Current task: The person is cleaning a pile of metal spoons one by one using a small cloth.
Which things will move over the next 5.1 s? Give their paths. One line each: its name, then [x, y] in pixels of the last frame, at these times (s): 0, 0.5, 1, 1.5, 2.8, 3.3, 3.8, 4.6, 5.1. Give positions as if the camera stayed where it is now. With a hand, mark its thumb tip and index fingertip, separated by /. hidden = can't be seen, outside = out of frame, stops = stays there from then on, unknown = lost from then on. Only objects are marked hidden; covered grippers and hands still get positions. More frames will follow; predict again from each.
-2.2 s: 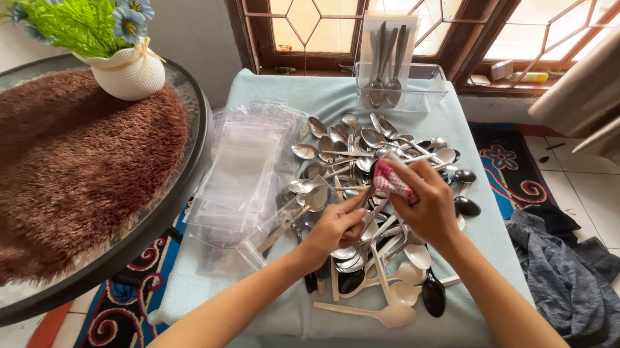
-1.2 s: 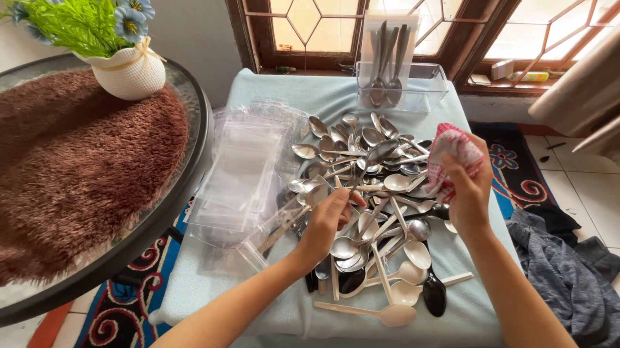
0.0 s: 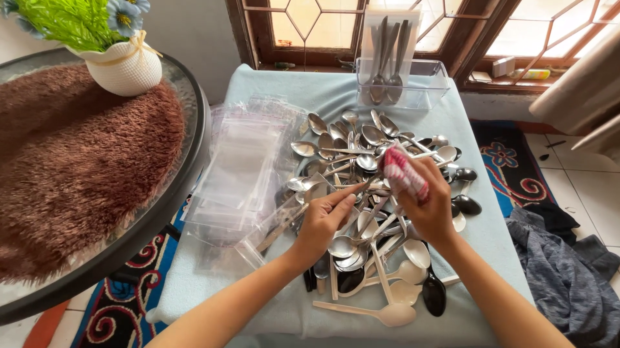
red and white checked cloth: [403, 173] [416, 170] [398, 193] [398, 178] [417, 172] [397, 183] [380, 196] [377, 189] [368, 198]
metal spoon: [366, 187] [368, 183] [366, 173] [366, 184] [376, 196] [370, 197] [361, 195] [358, 186] [354, 190]
left hand: [351, 199]/[365, 187] [352, 197]/[366, 184] [348, 191]/[361, 173] [352, 198]/[366, 184] [358, 206]/[371, 191] [358, 209]/[371, 197] [356, 202]/[369, 189] [345, 194]/[359, 181] [335, 181]/[362, 186]
right hand: [398, 185]/[399, 155] [408, 180]/[409, 189] [396, 198]/[400, 172] [398, 189]/[397, 161] [410, 181]/[404, 161] [400, 195]/[392, 165] [383, 206]/[371, 176] [380, 205]/[374, 172] [372, 210]/[363, 181]

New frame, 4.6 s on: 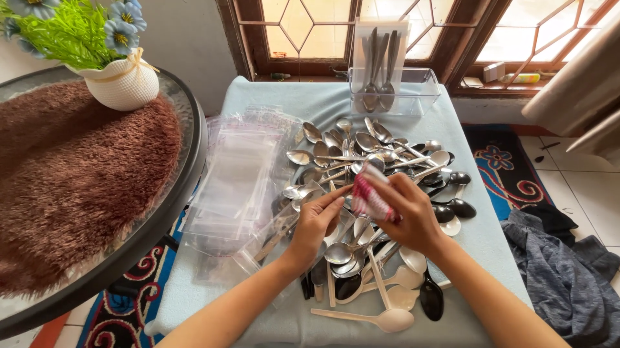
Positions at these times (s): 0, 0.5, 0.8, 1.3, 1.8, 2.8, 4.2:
red and white checked cloth: [371, 195] [363, 204] [371, 198] [348, 222] [342, 245] [343, 245] [368, 204]
left hand: [340, 201]/[353, 187] [330, 188]/[356, 192] [330, 189]/[356, 191] [318, 183]/[361, 184] [304, 181]/[351, 177] [311, 184]/[350, 180] [347, 202]/[360, 187]
right hand: [375, 210]/[367, 179] [368, 215]/[357, 188] [371, 212]/[367, 181] [350, 235]/[340, 208] [347, 256]/[327, 232] [345, 255]/[322, 232] [374, 219]/[359, 188]

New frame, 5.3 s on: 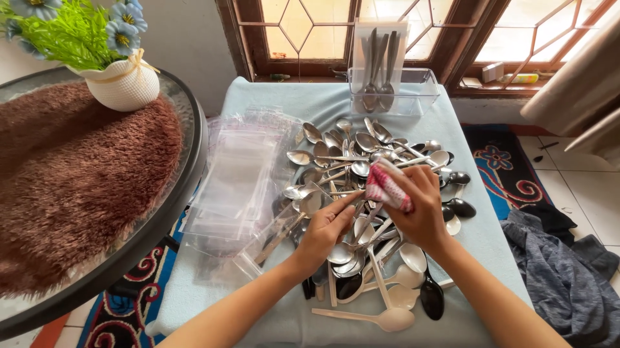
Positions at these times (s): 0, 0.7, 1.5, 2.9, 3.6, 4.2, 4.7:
red and white checked cloth: [387, 187] [402, 177] [378, 190] [385, 190] [393, 182] [405, 176] [400, 176]
right hand: [383, 196]/[383, 168] [389, 184]/[390, 168] [373, 202]/[373, 172] [381, 200]/[381, 175] [388, 191]/[389, 168] [396, 176]/[397, 185] [396, 183]/[398, 157]

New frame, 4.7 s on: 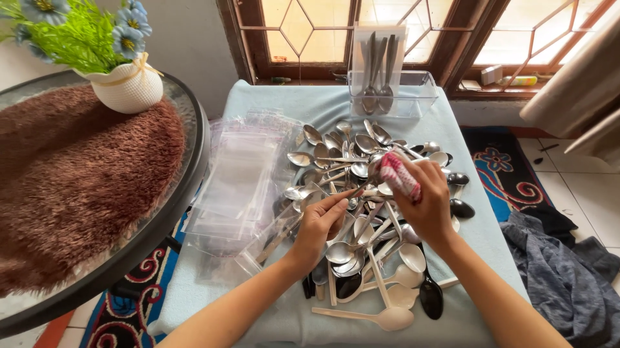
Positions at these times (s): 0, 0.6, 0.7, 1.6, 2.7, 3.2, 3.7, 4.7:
red and white checked cloth: [398, 176] [393, 171] [393, 170] [387, 182] [394, 173] [388, 202] [384, 180] [395, 174]
left hand: [344, 203]/[358, 190] [341, 197]/[356, 186] [339, 195]/[355, 185] [336, 193]/[355, 185] [334, 193]/[355, 185] [330, 191]/[354, 182] [334, 191]/[354, 181] [345, 201]/[358, 186]
right hand: [394, 183]/[396, 157] [395, 181]/[393, 153] [394, 179]/[394, 151] [384, 193]/[381, 164] [387, 179]/[390, 154] [383, 214]/[384, 186] [384, 192]/[386, 165] [388, 185]/[392, 154]

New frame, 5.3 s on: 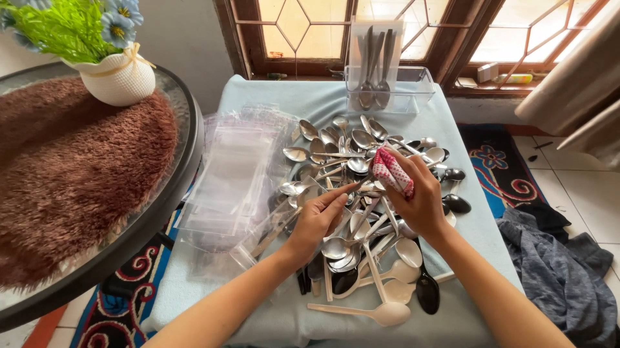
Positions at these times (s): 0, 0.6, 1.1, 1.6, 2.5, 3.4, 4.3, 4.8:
red and white checked cloth: [391, 172] [399, 170] [386, 186] [401, 167] [379, 183] [387, 173] [388, 172] [382, 179]
right hand: [384, 180]/[387, 149] [388, 173]/[391, 151] [380, 194]/[380, 168] [393, 177]/[397, 150] [374, 195]/[372, 164] [384, 184]/[387, 152] [380, 182]/[383, 152] [377, 191]/[376, 161]

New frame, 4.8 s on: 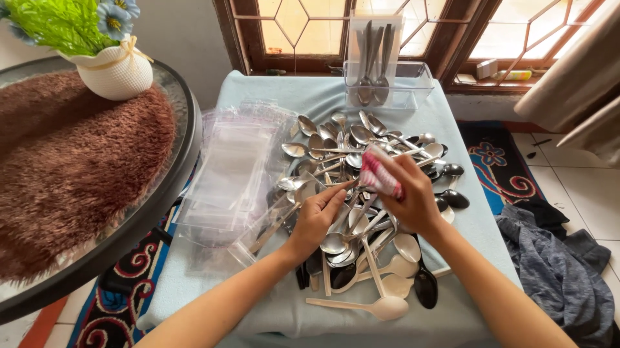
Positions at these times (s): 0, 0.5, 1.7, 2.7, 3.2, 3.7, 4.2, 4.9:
red and white checked cloth: [381, 173] [402, 164] [399, 163] [374, 180] [373, 171] [397, 167] [415, 154] [384, 169]
metal spoon: [353, 186] [360, 182] [359, 185] [351, 187] [347, 174] [356, 175] [353, 186] [355, 192]
left hand: [342, 195]/[355, 185] [347, 196]/[360, 182] [347, 200]/[358, 186] [344, 196]/[353, 184] [335, 188]/[349, 174] [340, 193]/[354, 177] [341, 194]/[345, 190] [350, 205]/[359, 192]
right hand: [376, 186]/[375, 155] [390, 165]/[394, 147] [389, 170]/[392, 144] [372, 192]/[371, 161] [370, 190]/[373, 153] [389, 177]/[401, 144] [407, 161]/[415, 138] [381, 183]/[380, 150]

